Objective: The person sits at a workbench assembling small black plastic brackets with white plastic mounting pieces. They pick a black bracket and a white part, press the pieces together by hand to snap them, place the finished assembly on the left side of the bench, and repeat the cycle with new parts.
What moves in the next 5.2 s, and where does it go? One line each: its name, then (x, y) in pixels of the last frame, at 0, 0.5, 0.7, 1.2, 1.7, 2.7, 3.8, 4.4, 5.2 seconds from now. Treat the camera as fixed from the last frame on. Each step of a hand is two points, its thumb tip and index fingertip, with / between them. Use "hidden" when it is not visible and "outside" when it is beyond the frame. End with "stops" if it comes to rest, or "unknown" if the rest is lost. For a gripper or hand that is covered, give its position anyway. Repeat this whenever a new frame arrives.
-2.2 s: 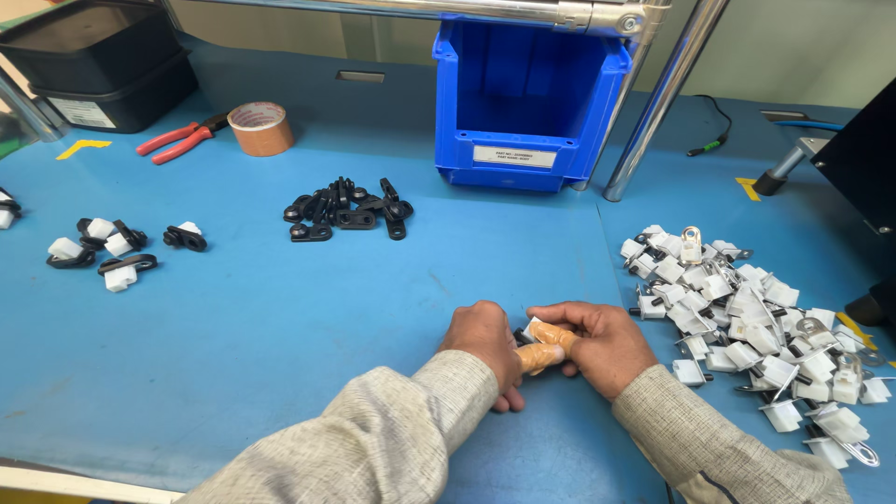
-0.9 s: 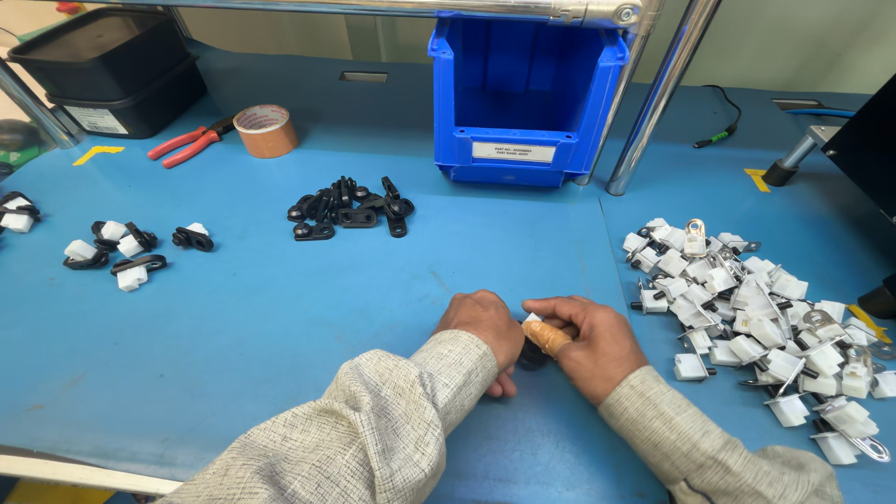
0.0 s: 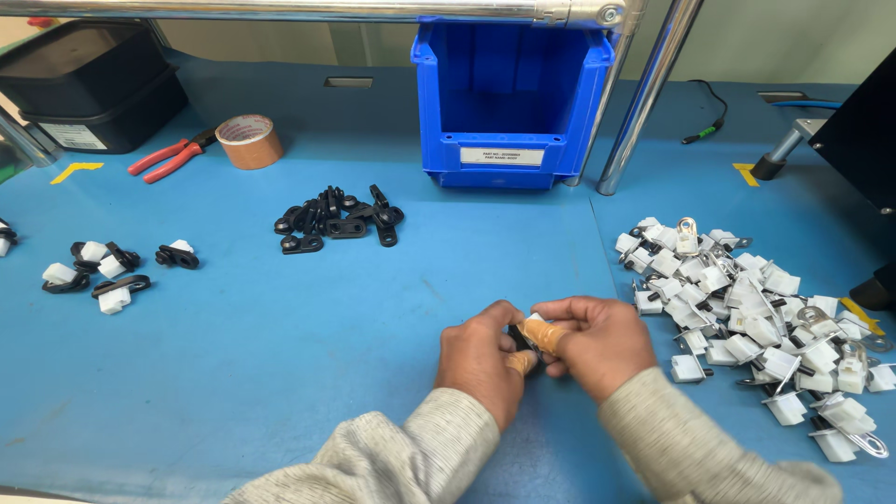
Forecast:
black plastic bracket: (519, 339) (506, 332) (506, 341) (510, 337) (509, 344) (514, 344) (519, 367) (514, 357) (519, 358)
white mounting piece with metal tab: (532, 323) (512, 339) (511, 348) (514, 346) (515, 353) (526, 347) (520, 358) (517, 363) (506, 353)
left hand: (531, 363)/(521, 330) (523, 365)/(506, 326) (529, 370)/(517, 339) (523, 368)/(512, 329) (523, 375)/(519, 342) (528, 381)/(523, 337) (530, 385)/(528, 339) (527, 386)/(522, 348) (527, 367)/(505, 343)
right hand: (536, 328)/(535, 316) (535, 343)/(531, 344) (533, 348)/(532, 352) (553, 379)/(533, 340) (548, 360)/(537, 358) (527, 365)/(525, 330) (543, 366)/(538, 367) (546, 388)/(536, 373) (557, 380)/(535, 365)

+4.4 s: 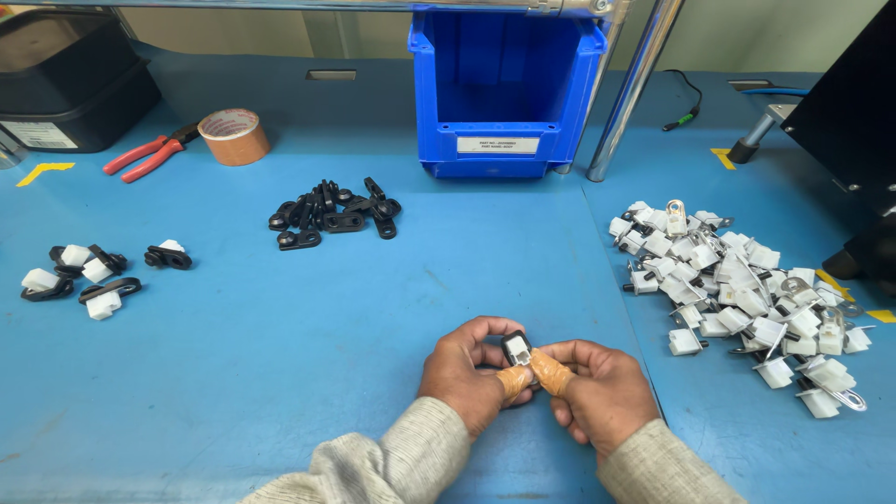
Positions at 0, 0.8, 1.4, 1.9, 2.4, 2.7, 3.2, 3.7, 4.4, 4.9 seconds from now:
black plastic bracket: (514, 343) (523, 346) (539, 318) (524, 305) (530, 313) (526, 322) (525, 324) (523, 319) (520, 330) (519, 321)
white mounting piece with metal tab: (517, 349) (509, 342) (539, 327) (527, 311) (532, 319) (531, 331) stops
left hand: (529, 370)/(521, 334) (528, 352)/(504, 330) (522, 329)/(524, 333) (528, 331)/(525, 325) (528, 333)/(525, 337) (538, 344)/(525, 344) (546, 346)/(527, 347) (531, 331)/(523, 341) (536, 347)/(519, 321) (528, 334)/(515, 320)
right hand: (546, 372)/(535, 358) (556, 363)/(534, 350) (556, 305)/(544, 317) (549, 326)/(539, 323) (553, 311)/(540, 326) (555, 314)/(547, 323) (539, 307)/(532, 318) (554, 364)/(542, 321) (560, 329)/(547, 318) (549, 344)/(539, 318)

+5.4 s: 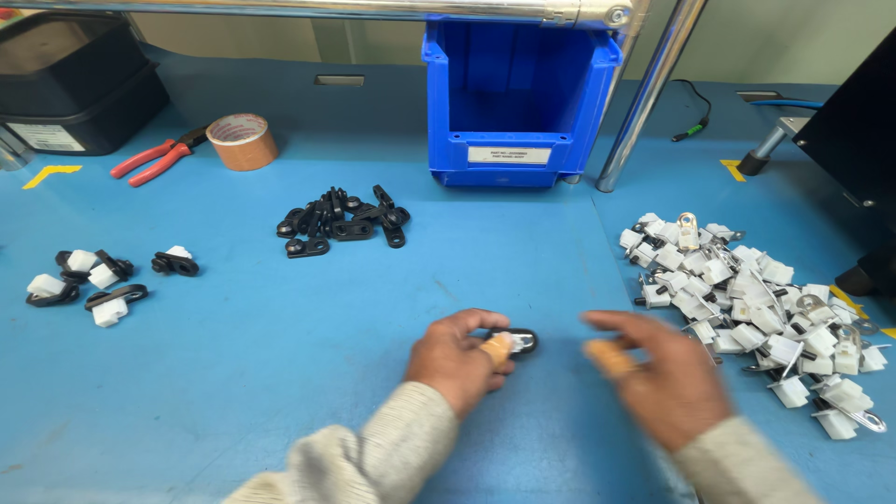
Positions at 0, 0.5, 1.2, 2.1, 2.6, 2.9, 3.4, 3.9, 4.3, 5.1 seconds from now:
black plastic bracket: (518, 343) (228, 306) stops
white mounting piece with metal tab: (514, 342) (220, 295) stops
black plastic bracket: (307, 246) (307, 246) (351, 256) (500, 352) (558, 362) (565, 363) (566, 369) (551, 348) (567, 362) (565, 361)
white mounting piece with metal tab: (700, 358) (704, 358) (673, 344) (592, 340) (586, 339) (584, 337) (570, 342) (562, 347) (561, 330) (555, 327)
left hand: (505, 338)/(508, 324) (220, 275)/(211, 269) (349, 272)/(353, 256) (489, 347)/(490, 327) (543, 348)/(534, 342) (544, 347)/(527, 328) (539, 356)/(522, 353) (533, 324)/(537, 342) (560, 345)/(532, 360) (524, 339)/(533, 342)
right hand: (592, 356)/(590, 320) (699, 380)/(676, 341) (658, 355)/(669, 327) (592, 361)/(597, 320) (585, 356)/(589, 324) (580, 354)/(588, 319) (574, 359)/(578, 325) (589, 364)/(560, 332) (562, 349)/(555, 304) (556, 335)/(546, 310)

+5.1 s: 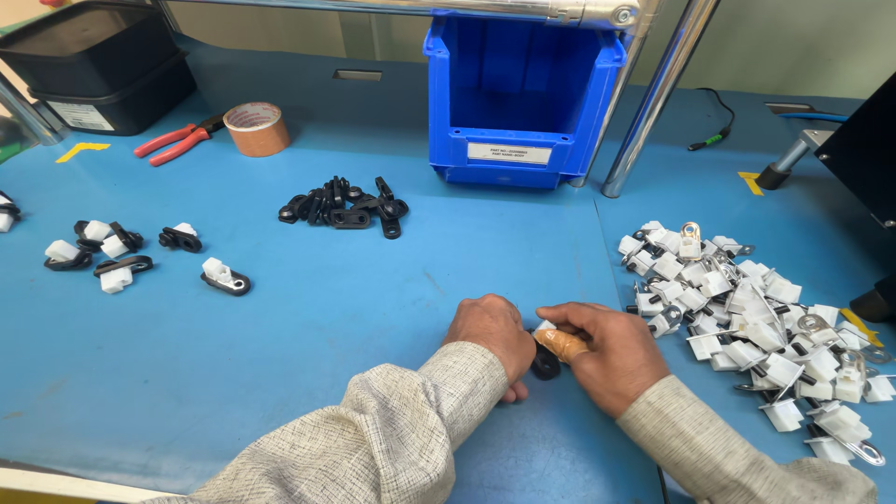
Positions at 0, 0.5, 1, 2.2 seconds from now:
black plastic bracket: (543, 361) (542, 352) (540, 340) (520, 344)
white mounting piece with metal tab: (545, 329) (550, 330) (557, 326) (522, 355)
left hand: (515, 340)/(525, 344) (549, 359)/(532, 330) (550, 365)/(539, 329) (524, 385)/(528, 339)
right hand: (551, 340)/(543, 313) (545, 337)/(550, 316) (565, 336)/(563, 316) (558, 398)/(541, 354)

